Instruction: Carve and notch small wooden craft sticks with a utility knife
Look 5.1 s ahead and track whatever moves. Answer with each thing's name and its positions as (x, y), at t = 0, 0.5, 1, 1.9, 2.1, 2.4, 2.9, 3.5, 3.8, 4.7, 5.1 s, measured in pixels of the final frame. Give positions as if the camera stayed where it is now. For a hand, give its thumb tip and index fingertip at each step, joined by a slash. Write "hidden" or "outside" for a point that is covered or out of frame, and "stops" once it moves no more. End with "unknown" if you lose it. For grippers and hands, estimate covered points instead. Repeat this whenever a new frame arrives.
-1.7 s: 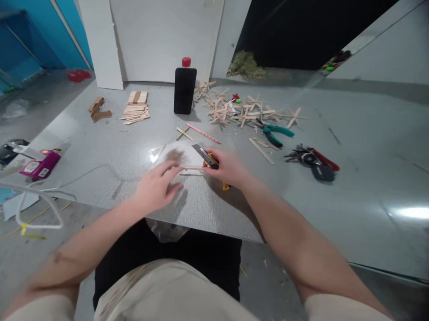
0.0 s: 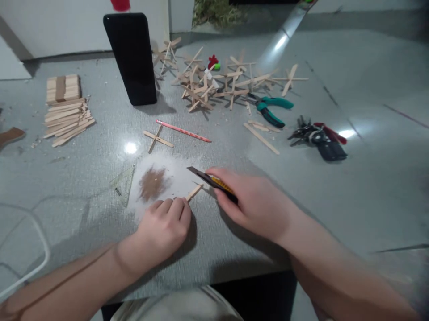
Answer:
yellow and black utility knife: (221, 187) (220, 227) (220, 226) (211, 221) (212, 220) (213, 224) (212, 222) (210, 213) (209, 213) (212, 216) (210, 216)
wooden craft stick: (191, 195) (191, 196) (192, 195) (192, 194) (193, 194) (193, 194) (192, 193) (190, 192) (187, 187) (190, 184) (191, 185)
left hand: (180, 211)/(184, 213) (179, 209)/(183, 215) (180, 209)/(183, 217) (179, 212)/(184, 219) (177, 211)/(183, 219) (175, 211)/(182, 218) (176, 211)/(183, 217) (174, 203)/(177, 213) (178, 195)/(174, 201) (178, 186)/(180, 189) (178, 190)/(184, 191)
right hand: (218, 194)/(204, 180) (218, 226)/(201, 208) (217, 226)/(204, 206) (217, 224)/(202, 207) (219, 223)/(203, 204) (220, 225)/(205, 208) (217, 222)/(202, 205) (213, 215)/(198, 199) (214, 223)/(199, 198) (212, 221)/(201, 196) (210, 227)/(196, 200)

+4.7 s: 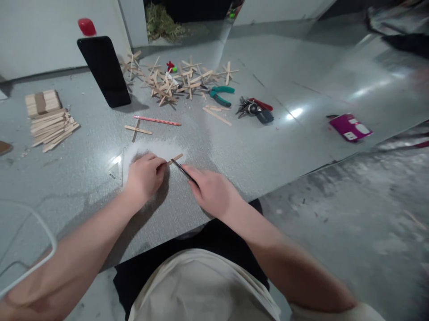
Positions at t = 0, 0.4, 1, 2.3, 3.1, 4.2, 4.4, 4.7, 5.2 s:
yellow and black utility knife: (192, 178) (191, 180) (192, 178) (188, 177) (219, 189) (207, 140) (205, 132) (216, 130) (215, 120)
wooden craft stick: (172, 160) (173, 161) (176, 158) (175, 160) (180, 173) (175, 164) (173, 163) stops
left hand: (163, 163)/(165, 168) (163, 166)/(169, 168) (170, 164)/(167, 166) (169, 163)/(168, 166) (173, 173)/(174, 173) (161, 161)/(165, 158) (159, 159)/(165, 156) (154, 159)/(163, 156) (158, 163)/(164, 159)
right hand: (192, 181)/(181, 166) (192, 187)/(179, 171) (193, 182)/(183, 167) (192, 181)/(180, 164) (218, 195)/(206, 179) unknown

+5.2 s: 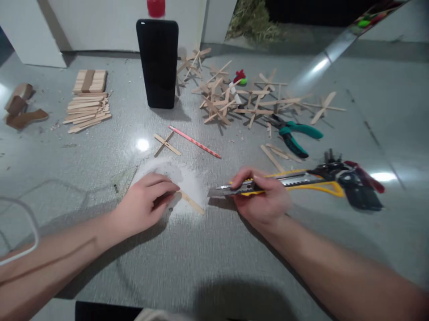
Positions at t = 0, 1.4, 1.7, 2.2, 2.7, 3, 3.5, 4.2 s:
yellow and black utility knife: (282, 183) hidden (248, 181) (238, 193) (215, 187) (209, 188) (210, 194) (217, 207)
wooden craft stick: (190, 201) (182, 194) (182, 191) (178, 193) stops
left hand: (171, 194)/(180, 192) (183, 194)/(186, 180) (188, 204)/(188, 172) (177, 205)/(189, 175) (173, 204)/(189, 175) (179, 204)/(189, 175) stops

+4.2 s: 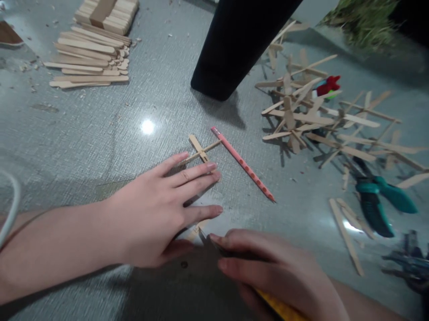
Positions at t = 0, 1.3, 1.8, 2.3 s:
yellow and black utility knife: (268, 299) (269, 303) (280, 295) (273, 300)
right hand: (210, 257)/(224, 281) (207, 260)/(226, 284) (216, 252)/(228, 278) (207, 250)/(218, 275)

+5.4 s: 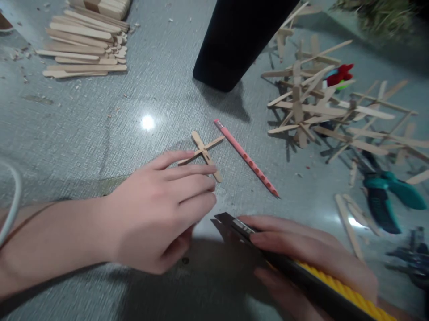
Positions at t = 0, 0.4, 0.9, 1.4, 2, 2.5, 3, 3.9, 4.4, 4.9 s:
yellow and black utility knife: (302, 275) (301, 280) (301, 274) (296, 281) (287, 296) (299, 291) (296, 291) (284, 291) (284, 300) (287, 294)
wooden craft stick: hidden (193, 223) (210, 219) stops
left hand: (192, 219)/(212, 207) (191, 202)/(198, 211) (195, 203)/(197, 215) (196, 216)/(185, 227) (188, 238)/(187, 232) (191, 240)/(186, 230) (191, 241)/(189, 228) (195, 243)/(191, 234) stops
right hand: (253, 256)/(246, 243) (253, 250)/(236, 246) (249, 245)/(233, 235) (248, 248)/(228, 242) (236, 257)/(220, 254) (247, 251)/(231, 245) (243, 253)/(227, 245) (238, 251)/(228, 257) (238, 255)/(215, 250) (238, 272)/(218, 258)

